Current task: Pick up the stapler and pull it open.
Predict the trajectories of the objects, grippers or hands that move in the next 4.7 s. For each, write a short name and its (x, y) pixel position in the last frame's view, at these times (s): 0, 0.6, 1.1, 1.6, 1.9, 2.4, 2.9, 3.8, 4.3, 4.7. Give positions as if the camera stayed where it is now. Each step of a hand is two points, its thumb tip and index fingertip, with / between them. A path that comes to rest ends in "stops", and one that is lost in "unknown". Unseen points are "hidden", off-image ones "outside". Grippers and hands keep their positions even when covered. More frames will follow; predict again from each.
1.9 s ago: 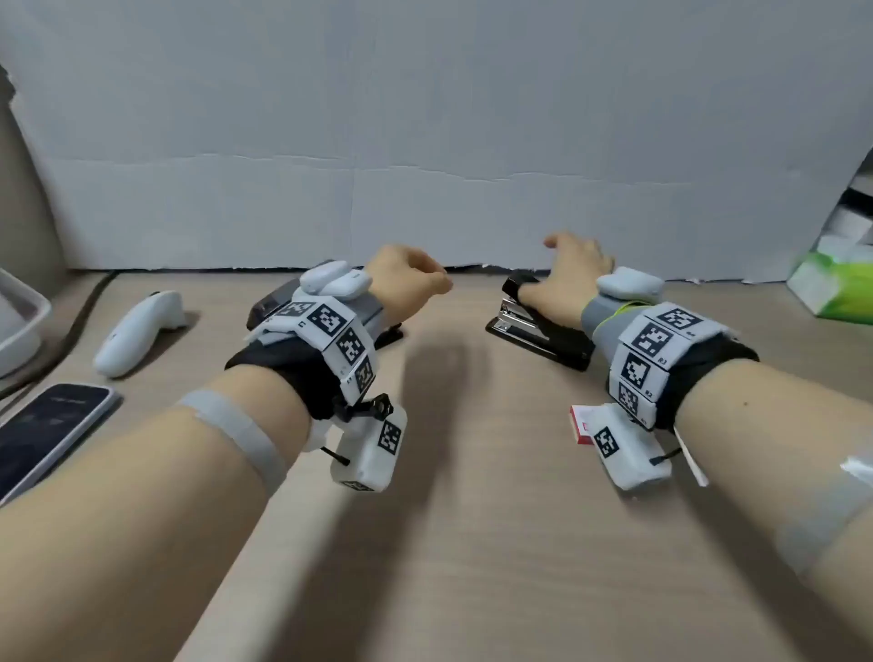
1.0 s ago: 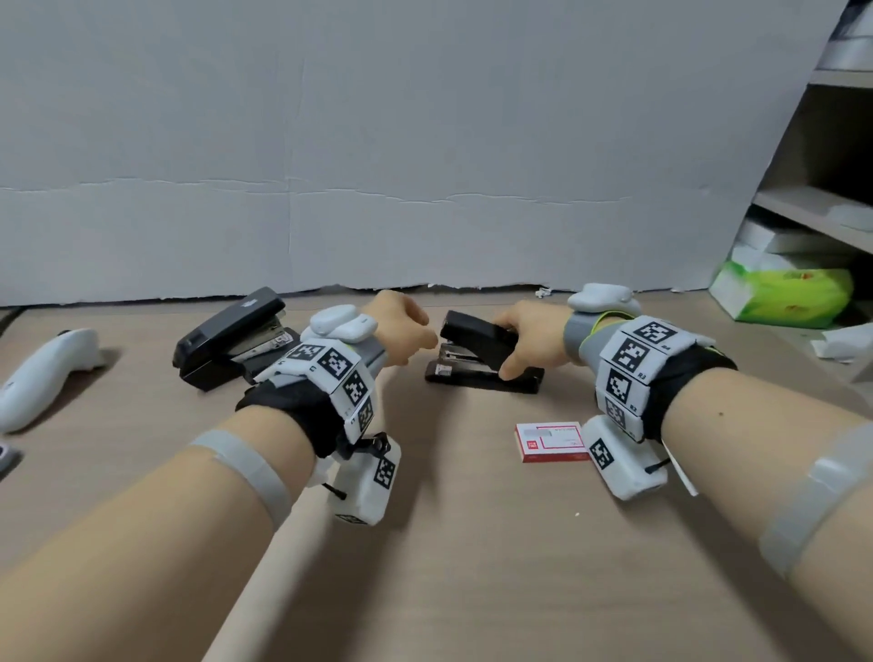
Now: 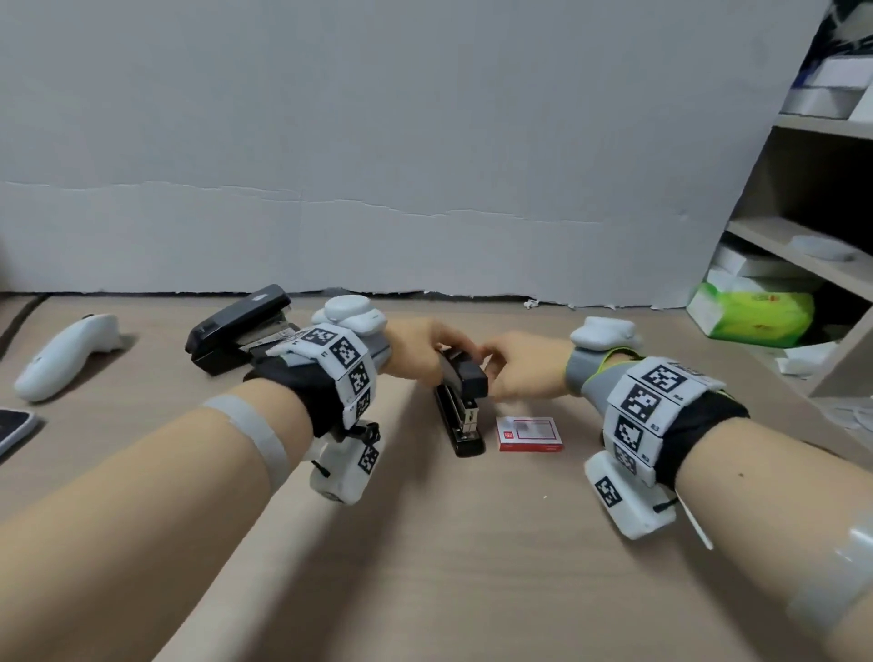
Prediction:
glossy black curved stapler: (461, 399) (446, 376) (453, 362) (453, 359) (455, 359) (456, 358) (455, 359) (456, 358) (465, 357) (456, 354)
left hand: (439, 385)/(478, 365) (426, 377)/(422, 361) (430, 360)/(433, 344) (403, 355)/(411, 355) (402, 358)/(409, 358) (404, 361)/(412, 357) (405, 356)/(415, 354) (436, 326)/(472, 316) (485, 357)/(491, 332) (472, 352)/(479, 328)
right hand: (491, 393)/(474, 376) (480, 413)/(483, 388) (492, 397)/(495, 377) (494, 393)/(497, 372) (501, 340)/(494, 314) (488, 343)/(487, 332) (486, 343)/(488, 332) (491, 361)/(492, 337) (505, 383)/(503, 373) (526, 384)/(533, 372)

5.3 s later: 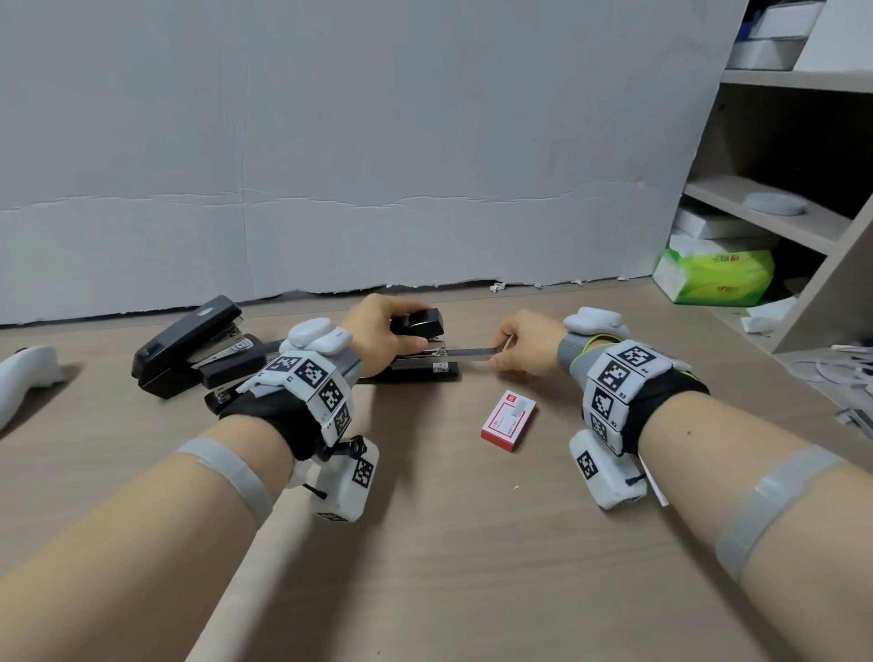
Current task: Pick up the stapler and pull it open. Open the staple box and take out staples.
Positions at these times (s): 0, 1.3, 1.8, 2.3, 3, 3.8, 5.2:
glossy black curved stapler: (415, 347) (365, 352) stops
red and white staple box: (507, 419) (451, 375) (389, 361) (364, 372) (373, 389) (342, 374) (301, 365)
left hand: (426, 343)/(432, 314) (417, 407)/(413, 397) (359, 360)/(362, 370) (340, 378)/(343, 367) (340, 383)/(347, 375) (358, 400)/(360, 365) (320, 364)/(325, 354)
right hand: (484, 365)/(495, 355) (451, 376)/(460, 362) (432, 376)/(400, 352) (384, 369)/(373, 356) (373, 397)/(372, 390) (369, 374)/(354, 369) (348, 374)/(340, 369)

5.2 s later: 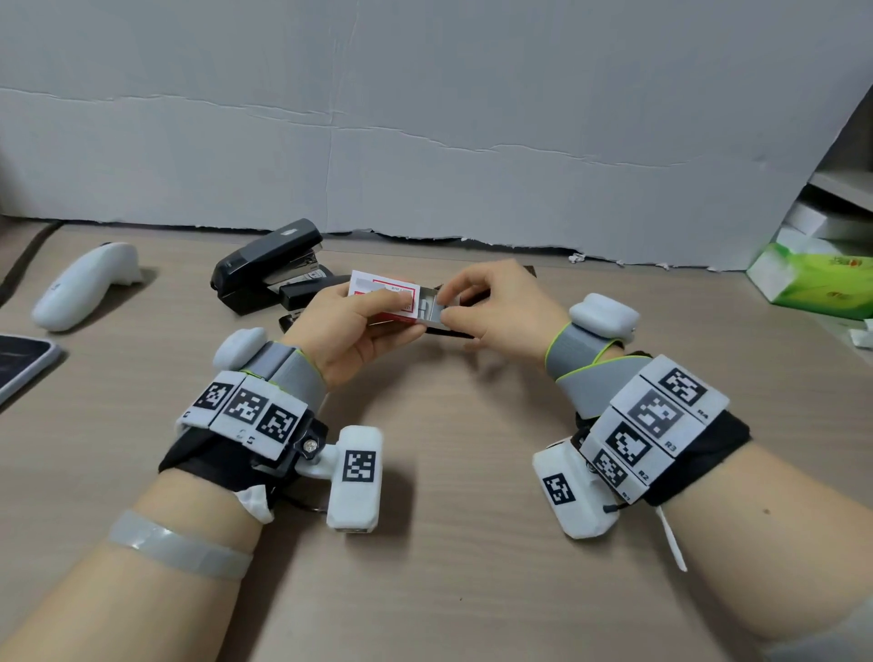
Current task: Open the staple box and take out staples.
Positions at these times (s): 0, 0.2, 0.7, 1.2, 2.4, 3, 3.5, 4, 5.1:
red and white staple box: (389, 299) (387, 294) (398, 302) (400, 303) (400, 313) (398, 313) (397, 313) (402, 314) (397, 300)
strip of silver staples: (431, 310) (434, 305) hidden hidden (444, 315) (442, 301) (441, 312) (446, 320) hidden
left hand: (409, 301)/(413, 293) (408, 300)/(410, 292) (421, 306)/(427, 298) (420, 308)/(427, 300) (419, 317)/(422, 317) (420, 320)/(420, 315) (419, 315)/(419, 313) (423, 317)/(429, 315) (414, 302)/(417, 295)
right hand: (441, 315)/(432, 309) (455, 307)/(455, 319) (433, 308)/(458, 323) (452, 319)/(457, 316) (453, 321)/(447, 316) (445, 307)/(431, 293) (451, 308)/(447, 303) (456, 310)/(440, 316) (471, 323)/(469, 326)

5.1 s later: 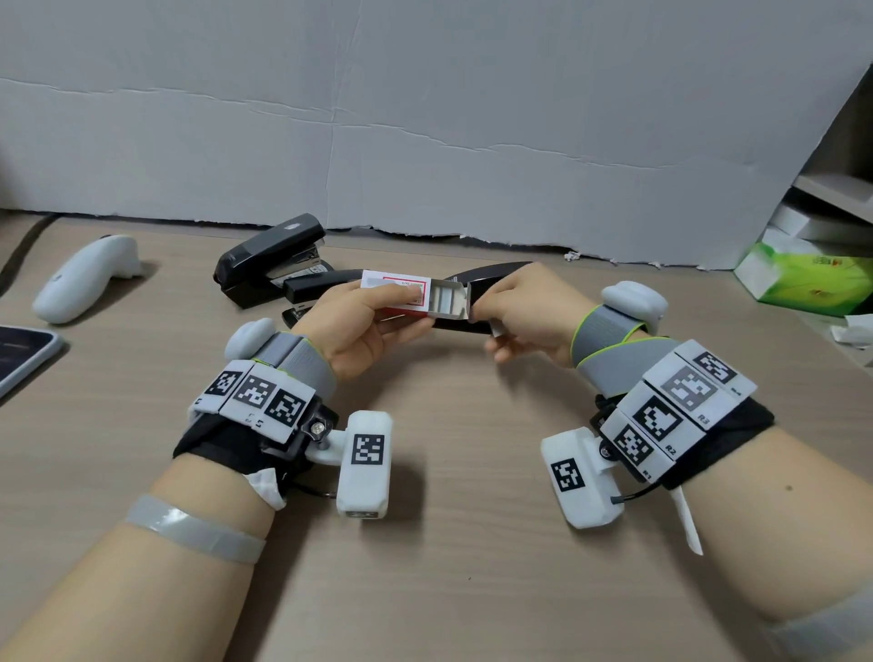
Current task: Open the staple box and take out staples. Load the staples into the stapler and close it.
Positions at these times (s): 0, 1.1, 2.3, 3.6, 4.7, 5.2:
red and white staple box: (402, 293) (426, 307) (486, 365) (478, 362) (479, 383) (479, 383)
strip of silver staples: hidden hidden hidden hidden (580, 280) (557, 309)
left hand: (419, 295)/(421, 289) (426, 312)/(423, 302) (483, 362)/(480, 359) (463, 357)/(448, 353) (483, 295)/(494, 276) (472, 303)/(489, 279)
right hand: (474, 316)/(472, 319) (450, 306)/(455, 322) (556, 354)/(531, 351) (521, 376)/(526, 375) (588, 294)/(567, 278) (559, 310)/(548, 308)

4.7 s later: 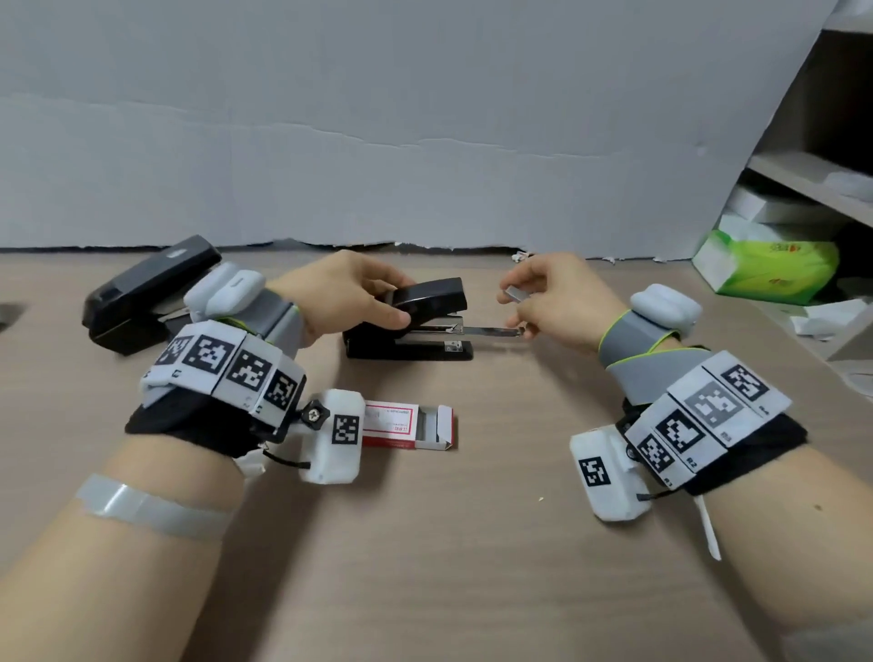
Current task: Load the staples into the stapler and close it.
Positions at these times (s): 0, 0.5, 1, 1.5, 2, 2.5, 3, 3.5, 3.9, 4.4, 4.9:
glossy black curved stapler: (412, 321) (413, 321) (413, 320) (413, 320) (413, 319) (413, 321) (411, 322) (407, 323) (407, 321) (449, 309) (496, 302)
strip of silver staples: (517, 293) (495, 327) (484, 327) (485, 328) (491, 333) hidden hidden hidden hidden hidden hidden
left hand: (404, 321)/(417, 296) (394, 330)/(413, 301) (396, 330)/(409, 297) (395, 329)/(409, 298) (396, 328)/(409, 298) (396, 330)/(410, 300) (395, 329)/(411, 300) (395, 331)/(414, 305) (389, 329)/(407, 302) (383, 285)/(384, 260) (375, 262)/(377, 249)
right hand: (527, 308)/(501, 293) (497, 328)/(486, 326) (490, 332)/(479, 328) (487, 333)/(479, 330) (538, 339)/(530, 341) (501, 331)/(492, 347) (485, 325)/(466, 333) (486, 337)/(466, 333) (458, 321)/(460, 302) (464, 308)/(493, 304) (486, 279)/(526, 262)

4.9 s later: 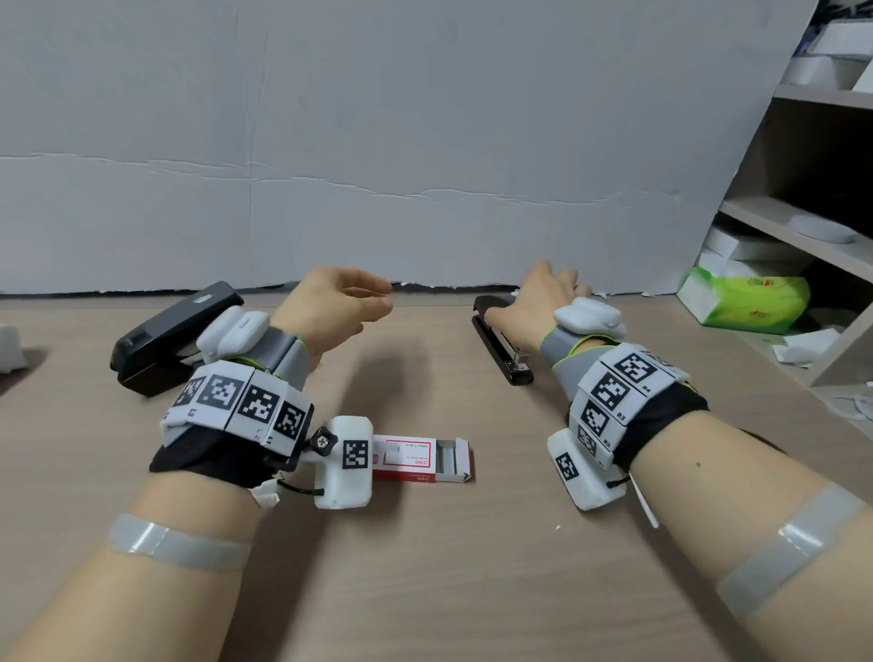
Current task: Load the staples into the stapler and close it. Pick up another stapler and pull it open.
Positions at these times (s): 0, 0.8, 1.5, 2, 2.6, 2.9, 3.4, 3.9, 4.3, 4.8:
glossy black curved stapler: (501, 337) (505, 320) stops
large dark gray stapler: (172, 337) (183, 335) (239, 351) (333, 363) (347, 351) (343, 329) stops
small black stapler: (211, 372) (220, 377) (341, 374) (432, 388) (431, 381) (457, 385) (449, 391) stops
left hand: (389, 303)/(391, 291) (177, 357)/(176, 320) (238, 370)/(235, 337) (303, 379)/(323, 339) (362, 327)/(370, 287) (448, 361)/(466, 326) (429, 402)/(440, 378) (449, 395)/(439, 384) (447, 399)/(443, 383) (460, 387)/(479, 354)
right hand: (491, 316)/(527, 299) (264, 379)/(243, 344) (373, 348)/(352, 336) (466, 346)/(430, 355) (423, 380)/(445, 371) (481, 377)/(447, 358) (488, 425)/(489, 396) (484, 419)/(486, 393) (488, 421)/(493, 403) (479, 423)/(486, 404)

